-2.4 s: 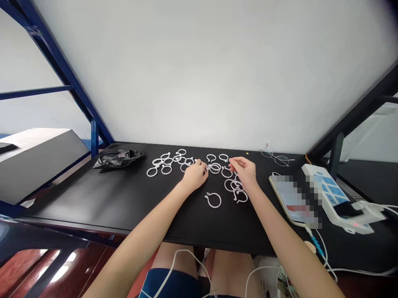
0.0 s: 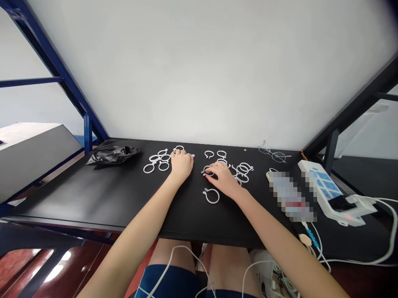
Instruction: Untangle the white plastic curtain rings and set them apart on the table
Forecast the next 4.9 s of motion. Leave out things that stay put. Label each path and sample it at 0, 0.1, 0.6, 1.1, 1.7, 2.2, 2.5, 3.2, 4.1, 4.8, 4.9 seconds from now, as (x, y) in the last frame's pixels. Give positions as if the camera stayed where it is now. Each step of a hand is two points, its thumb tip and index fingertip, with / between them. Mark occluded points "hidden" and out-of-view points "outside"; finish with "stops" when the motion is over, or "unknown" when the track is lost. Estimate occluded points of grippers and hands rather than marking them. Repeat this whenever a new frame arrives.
white plastic curtain ring: (208, 171) (207, 171) (218, 163) (213, 169) (210, 173) stops
left hand: (192, 157)/(190, 161) (192, 157)/(190, 161) (202, 159)/(205, 153) (215, 171)/(219, 163) (215, 172)/(209, 175) (213, 175)/(210, 177) (214, 173)/(210, 175) (215, 174)/(210, 177) stops
right hand: (207, 176)/(204, 174) (207, 176)/(204, 176) (215, 163)/(212, 157) (210, 167)/(211, 170) (208, 169)/(214, 175) (208, 168)/(215, 179) (211, 167)/(219, 179) (208, 171)/(218, 180) (212, 168)/(221, 181) stops

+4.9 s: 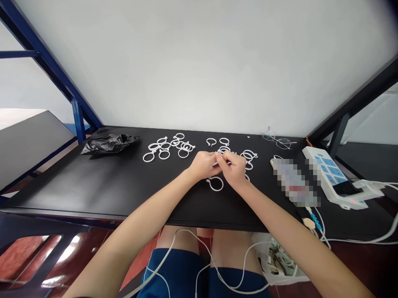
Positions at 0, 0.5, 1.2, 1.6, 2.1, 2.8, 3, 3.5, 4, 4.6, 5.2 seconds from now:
white plastic curtain ring: (217, 161) (217, 160) (197, 153) hidden hidden (198, 157) stops
white plastic curtain ring: (211, 142) (211, 142) (211, 142) (211, 142) (215, 141) (229, 148) (229, 157) (224, 162) (223, 161) (221, 155) (220, 156)
left hand: (222, 162)/(217, 165) (224, 159)/(216, 161) (205, 152)/(198, 151) (210, 150)/(209, 139) (219, 147)/(217, 145) (230, 146)/(228, 154) (229, 156)/(225, 164) (225, 162)/(225, 166) (224, 160)/(221, 165) (222, 153)/(224, 143) (219, 152)/(223, 151)
right hand: (217, 155)/(227, 167) (222, 154)/(224, 164) (253, 134)/(247, 144) (254, 135)/(247, 144) (247, 137)/(241, 147) (244, 140)/(242, 157) (236, 144)/(239, 162) (222, 155)/(237, 165) (223, 151)/(234, 163) (221, 153)/(231, 164) (218, 161)/(224, 164)

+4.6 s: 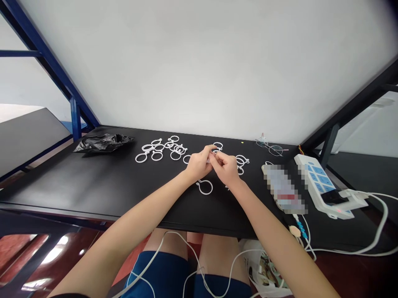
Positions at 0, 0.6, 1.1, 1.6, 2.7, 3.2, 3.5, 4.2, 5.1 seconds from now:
white plastic curtain ring: (210, 158) (209, 159) (209, 158) (209, 158) (211, 157) (211, 157) (211, 157) (205, 154) (194, 147)
left hand: (212, 157)/(214, 147) (210, 156)/(214, 154) (212, 156)/(214, 156) (210, 155)/(210, 159) (211, 157)/(212, 155) (211, 157)/(212, 156) (211, 157)/(212, 156) (205, 153)/(208, 150) (198, 143)/(199, 140)
right hand: (210, 156)/(219, 167) (207, 164)/(213, 167) (207, 162)/(213, 166) (208, 157)/(215, 166) (209, 155)/(218, 169) (208, 155)/(216, 170) (209, 155)/(216, 169) (202, 162)/(208, 171) (203, 183)/(197, 179)

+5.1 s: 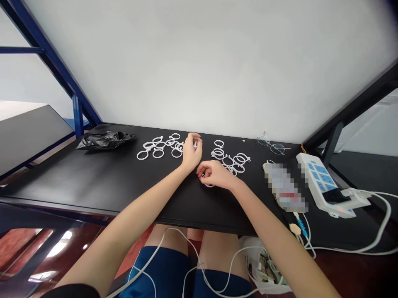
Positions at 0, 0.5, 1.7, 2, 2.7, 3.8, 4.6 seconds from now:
white plastic curtain ring: (195, 145) (199, 149) (202, 154) stops
left hand: (199, 141)/(200, 138) (200, 144)/(206, 146) (204, 153)/(209, 153) (204, 153)/(208, 153) (207, 153)/(207, 153) stops
right hand: (204, 180)/(198, 176) (202, 178)/(200, 173) (204, 174)/(201, 174) stops

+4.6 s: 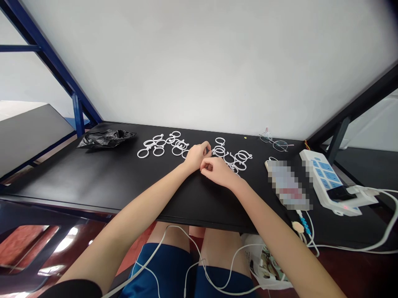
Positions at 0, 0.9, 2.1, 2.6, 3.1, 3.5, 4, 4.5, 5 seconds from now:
white plastic curtain ring: hidden (211, 165) (210, 148) (212, 149) (212, 149) (212, 149) (208, 149) stops
left hand: (210, 152)/(210, 153) (208, 147)/(208, 149) (206, 138)/(215, 149) (210, 141)/(210, 157) (210, 140)/(208, 157) (210, 139)/(206, 156) (204, 140)/(210, 156) (204, 140)/(209, 141) (205, 140)/(211, 145)
right hand: (205, 171)/(203, 173) (205, 161)/(209, 158) (210, 148)/(212, 148) (213, 149)/(214, 154) (213, 149)/(213, 153) (212, 149)/(212, 154) (209, 150)/(207, 149) (209, 149)/(206, 150) (209, 148)/(206, 153)

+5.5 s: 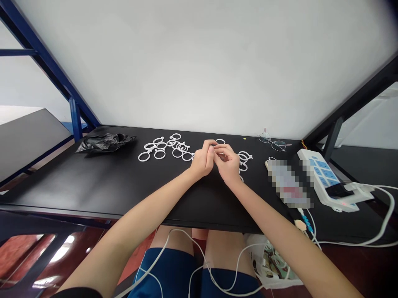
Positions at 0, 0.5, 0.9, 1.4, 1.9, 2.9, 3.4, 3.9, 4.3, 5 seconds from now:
white plastic curtain ring: (213, 150) (214, 149) (214, 150) (215, 150) (204, 151) (201, 155) (199, 156) (197, 157) stops
white plastic curtain ring: hidden hidden hidden hidden (219, 153) (216, 151) (219, 147) (219, 149) (220, 149) (222, 145)
left hand: (213, 148)/(217, 145) (213, 147)/(218, 146) (212, 147)/(218, 147) (214, 149)/(218, 148) (208, 148)/(206, 149) (208, 152)/(207, 152) (210, 152)/(210, 152) (215, 152)/(215, 152) (217, 154)/(217, 152) (218, 155)/(219, 156)
right hand: (211, 151)/(211, 155) (211, 151)/(212, 156) (210, 152)/(211, 156) (210, 152)/(212, 154) (215, 154)/(216, 151) (215, 155)/(214, 156) (216, 150)/(216, 151) (217, 150)/(217, 151) (218, 148)/(217, 149) (219, 146)/(219, 145)

